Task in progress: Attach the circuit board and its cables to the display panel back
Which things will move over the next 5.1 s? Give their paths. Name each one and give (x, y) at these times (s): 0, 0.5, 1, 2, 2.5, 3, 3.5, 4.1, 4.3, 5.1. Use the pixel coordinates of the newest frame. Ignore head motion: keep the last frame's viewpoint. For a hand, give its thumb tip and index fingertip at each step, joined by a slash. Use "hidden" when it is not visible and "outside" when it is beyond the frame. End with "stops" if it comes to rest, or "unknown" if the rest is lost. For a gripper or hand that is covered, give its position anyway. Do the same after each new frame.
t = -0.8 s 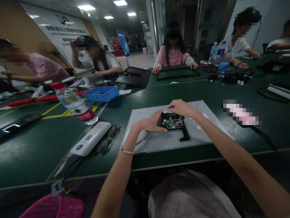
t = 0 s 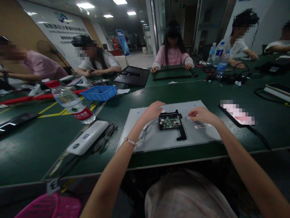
gray wire cable with white connector: (146, 132) (147, 128) (148, 128) (147, 130) (145, 133) (143, 135) (143, 135) (143, 135) (143, 135) (150, 125)
white flat ribbon cable: (191, 119) (193, 118) (193, 118) (198, 117) stops
left hand: (162, 109)/(167, 106) (162, 111)/(164, 111) (161, 106)/(162, 106) (161, 109)/(163, 110) (163, 121)/(162, 109) (165, 130)/(166, 113) (165, 130)/(166, 114) (165, 130)/(166, 112) (165, 130)/(167, 112) (168, 130)/(164, 106)
right hand: (191, 119)/(188, 117) (191, 116)/(189, 116) (192, 116)/(189, 116) (165, 110)/(163, 111) (165, 108)/(164, 109) (164, 112)/(162, 112) (164, 113)/(162, 114) (165, 113)/(161, 114) (165, 113)/(161, 113) (178, 108)/(174, 109)

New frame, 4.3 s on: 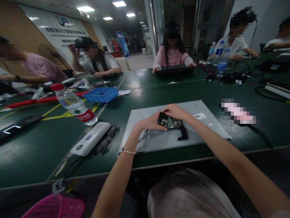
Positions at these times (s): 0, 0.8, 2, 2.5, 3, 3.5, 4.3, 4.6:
gray wire cable with white connector: (145, 135) (151, 125) (151, 125) (151, 125) (151, 125) (151, 125) (149, 130) (148, 133)
white flat ribbon cable: (199, 116) (199, 116) (186, 122) (187, 120) (185, 123) (185, 124) (186, 121) (190, 118)
left hand: (166, 130)/(168, 112) (169, 129)/(165, 107) (177, 128)/(186, 122) (177, 128)/(186, 119) (177, 129)/(185, 126) (177, 129)/(184, 126) (176, 125)/(181, 113) (163, 112)/(166, 107)
right hand: (166, 113)/(162, 114) (179, 108)/(175, 108) (186, 123)/(184, 122) (188, 122)/(187, 120) (186, 124)/(184, 123) (186, 124)/(185, 125) (187, 122)/(184, 120) (189, 117)/(186, 118)

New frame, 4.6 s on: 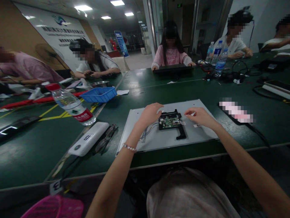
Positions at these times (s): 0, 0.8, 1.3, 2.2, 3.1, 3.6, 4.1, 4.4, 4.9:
white flat ribbon cable: (187, 117) (185, 121) (190, 118) (193, 115) stops
left hand: (161, 111)/(165, 107) (161, 111)/(163, 110) (162, 109)/(165, 109) (162, 113)/(159, 103) (164, 130)/(166, 113) stops
right hand: (187, 117)/(184, 117) (187, 121)/(184, 119) (191, 115)/(190, 114) (185, 109)/(181, 107) (165, 110)/(164, 111) (164, 113)/(162, 114) stops

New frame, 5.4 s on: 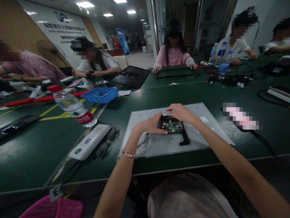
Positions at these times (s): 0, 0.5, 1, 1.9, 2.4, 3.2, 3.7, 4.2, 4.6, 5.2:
white flat ribbon cable: (203, 119) (193, 121) (195, 122) (191, 131) stops
left hand: (166, 134)/(163, 113) (177, 135)/(177, 114) (179, 129)/(185, 123) (181, 130)/(187, 130) (181, 131)/(188, 130) (181, 131)/(186, 131) (181, 130)/(189, 125) (181, 130)/(189, 129) stops
right hand: (170, 112)/(166, 112) (194, 123)/(190, 121) (194, 120)/(190, 118) (189, 128)/(188, 127) (189, 130)/(186, 129) (189, 129)/(186, 127) (189, 126)/(187, 126) (189, 126)/(186, 126) (188, 128)/(186, 126) (190, 127)/(187, 127)

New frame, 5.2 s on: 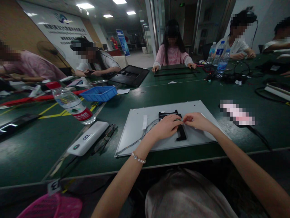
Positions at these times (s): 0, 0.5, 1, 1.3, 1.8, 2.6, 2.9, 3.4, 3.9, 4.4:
gray wire cable with white connector: (147, 129) (147, 129) (147, 129) (147, 129) (149, 130) (149, 127) (149, 128) (143, 135) stops
white flat ribbon cable: (184, 122) (184, 121) (184, 123) (185, 121) (190, 120) (191, 119) (190, 119) (190, 120) (192, 118) (195, 117)
left hand: (177, 127)/(184, 125) (177, 126)/(184, 126) (178, 127)/(185, 125) (178, 125)/(184, 119) (163, 113)/(164, 110) (162, 107)/(164, 107) (163, 109)/(164, 109) (163, 122)/(162, 106) (162, 131)/(163, 110) (162, 132)/(162, 112)
right hand: (187, 123)/(184, 124) (186, 123)/(182, 121) (184, 124)/(181, 122) (188, 120)/(186, 120) (192, 116)/(190, 117) (191, 116)/(190, 117) (191, 116)/(190, 117) (188, 122)/(186, 118) (193, 117)/(191, 118) (173, 110)/(172, 109)

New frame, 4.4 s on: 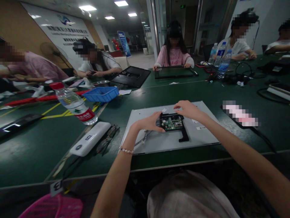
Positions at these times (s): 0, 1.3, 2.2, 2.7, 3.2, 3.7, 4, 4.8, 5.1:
right hand: (176, 111)/(174, 110) (179, 109)/(179, 111) (171, 108)/(170, 109) (166, 114)/(163, 115) stops

